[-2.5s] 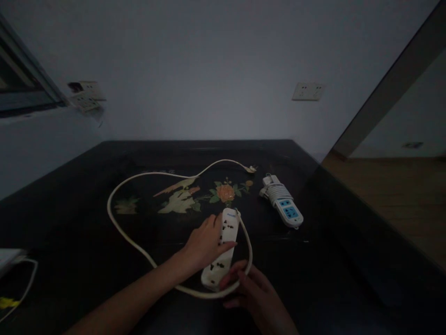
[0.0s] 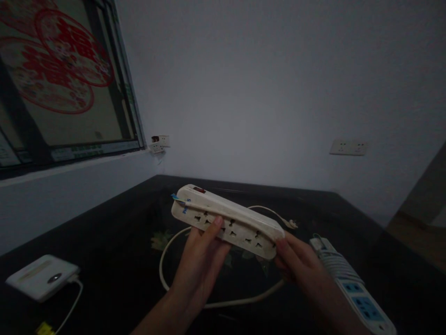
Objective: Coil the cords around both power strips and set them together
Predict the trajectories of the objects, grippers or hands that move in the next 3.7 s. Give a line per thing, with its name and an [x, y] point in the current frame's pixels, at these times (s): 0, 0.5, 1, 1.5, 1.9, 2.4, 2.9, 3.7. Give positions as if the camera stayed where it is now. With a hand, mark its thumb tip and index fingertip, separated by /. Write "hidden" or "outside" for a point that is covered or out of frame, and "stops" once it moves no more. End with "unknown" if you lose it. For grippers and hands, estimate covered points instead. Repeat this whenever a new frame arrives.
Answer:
white power strip with long cream cord: [229, 221] [253, 236] [258, 249] [257, 247] [258, 244] [252, 256] [253, 248] [248, 244]
left hand: [224, 216]/[215, 201] [226, 226]/[230, 217] [241, 243]/[251, 235] [241, 249]/[250, 234] [243, 251]/[250, 236] [250, 263]/[252, 254] [254, 257]/[253, 242] [251, 250]/[249, 241]
right hand: [272, 235]/[258, 239] [291, 229]/[281, 236] [294, 229]/[285, 218] [296, 236]/[285, 233] [297, 233]/[288, 240] [283, 237]/[273, 235] [287, 231]/[280, 222] [298, 227]/[299, 226]

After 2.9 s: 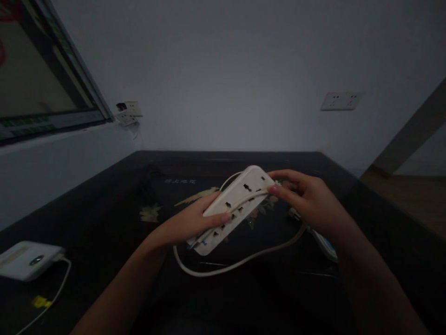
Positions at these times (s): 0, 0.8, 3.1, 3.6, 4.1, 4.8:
white power strip with long cream cord: [232, 208] [227, 205] [270, 242] [244, 202] [203, 178] [181, 168]
left hand: [232, 217]/[234, 203] [230, 211]/[230, 203] [266, 273]/[274, 236] [237, 217]/[237, 204] [188, 185]/[203, 181] [176, 164]/[185, 165]
right hand: [267, 188]/[262, 180] [278, 182]/[280, 181] unknown

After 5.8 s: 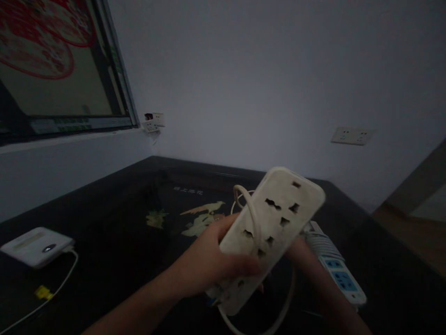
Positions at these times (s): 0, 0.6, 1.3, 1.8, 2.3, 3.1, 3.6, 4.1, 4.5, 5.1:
white power strip with long cream cord: [261, 237] [256, 234] [257, 221] [257, 223] [255, 223] [267, 251] [304, 291] [262, 243] [235, 208] [209, 186]
left hand: [266, 270]/[263, 236] [261, 257]/[258, 230] [263, 241]/[255, 213] [262, 240]/[257, 212] [264, 241]/[256, 213] [272, 267]/[277, 255] outside/[307, 296] [269, 264]/[264, 243] [244, 214]/[241, 206] [215, 189]/[212, 186]
right hand: [256, 218]/[252, 218] [285, 204]/[272, 194] [265, 232]/[249, 206] [253, 224]/[253, 203] [257, 220]/[257, 200] unknown

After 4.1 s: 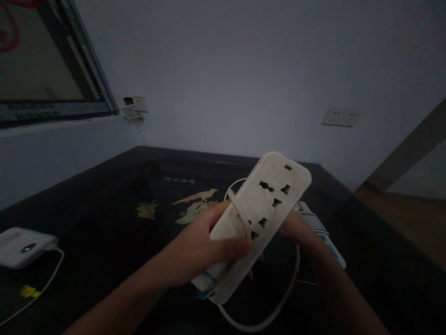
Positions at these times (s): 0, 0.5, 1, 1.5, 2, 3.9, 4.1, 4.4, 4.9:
white power strip with long cream cord: [252, 225] [225, 193] [197, 172] [182, 164] [181, 164] [256, 268] [259, 277] [272, 273] [250, 203]
left hand: [257, 247]/[254, 226] [234, 198]/[231, 191] [204, 175]/[200, 172] [190, 168]/[188, 166] [190, 169]/[186, 166] unknown
right hand: [253, 207]/[252, 214] [259, 200]/[260, 210] [272, 198]/[263, 200] [269, 194]/[259, 194] [271, 198]/[272, 210] [259, 224]/[258, 230] [260, 212]/[260, 219] [277, 199]/[279, 203] [268, 200]/[280, 216]

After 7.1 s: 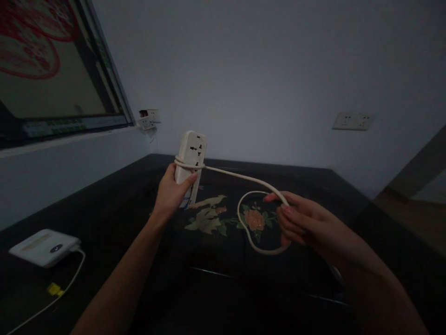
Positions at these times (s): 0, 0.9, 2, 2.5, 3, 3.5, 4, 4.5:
white power strip with long cream cord: [190, 168] [243, 216] [306, 292] [253, 199] [211, 177] [178, 162] [145, 149] [123, 157]
left hand: [197, 174]/[188, 167] [240, 228]/[236, 217] [268, 273]/[277, 270] [257, 226]/[247, 189] [219, 182]/[219, 178] [189, 167]/[185, 163] [162, 163]/[153, 151] [144, 165]/[136, 157]
right hand: [277, 205]/[266, 204] [265, 239]/[263, 245] [294, 215]/[296, 222] [276, 215]/[285, 236] [290, 195]/[299, 209] [290, 191]/[293, 191] [268, 205]/[264, 206] [240, 176]/[248, 179]

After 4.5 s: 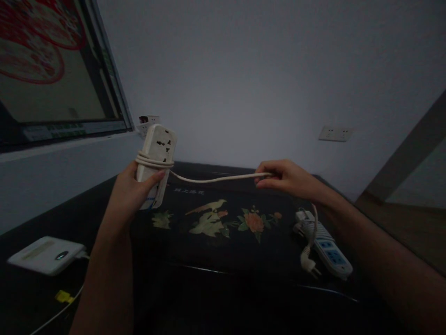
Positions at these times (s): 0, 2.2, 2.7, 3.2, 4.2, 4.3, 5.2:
white power strip with long cream cord: [155, 165] [287, 260] [298, 253] [254, 200] [174, 164] [178, 167] [277, 256]
left hand: [167, 171]/[156, 163] [277, 282]/[282, 236] [304, 297]/[299, 235] [268, 221]/[257, 201] [184, 166]/[185, 166] [188, 168]/[188, 169] [279, 278]/[278, 249]
right hand: [254, 181]/[259, 184] [258, 178]/[263, 180] [283, 186]/[284, 195] [277, 184]/[281, 195] [285, 205]/[289, 211] [294, 189]/[298, 195] [247, 182]/[250, 185]

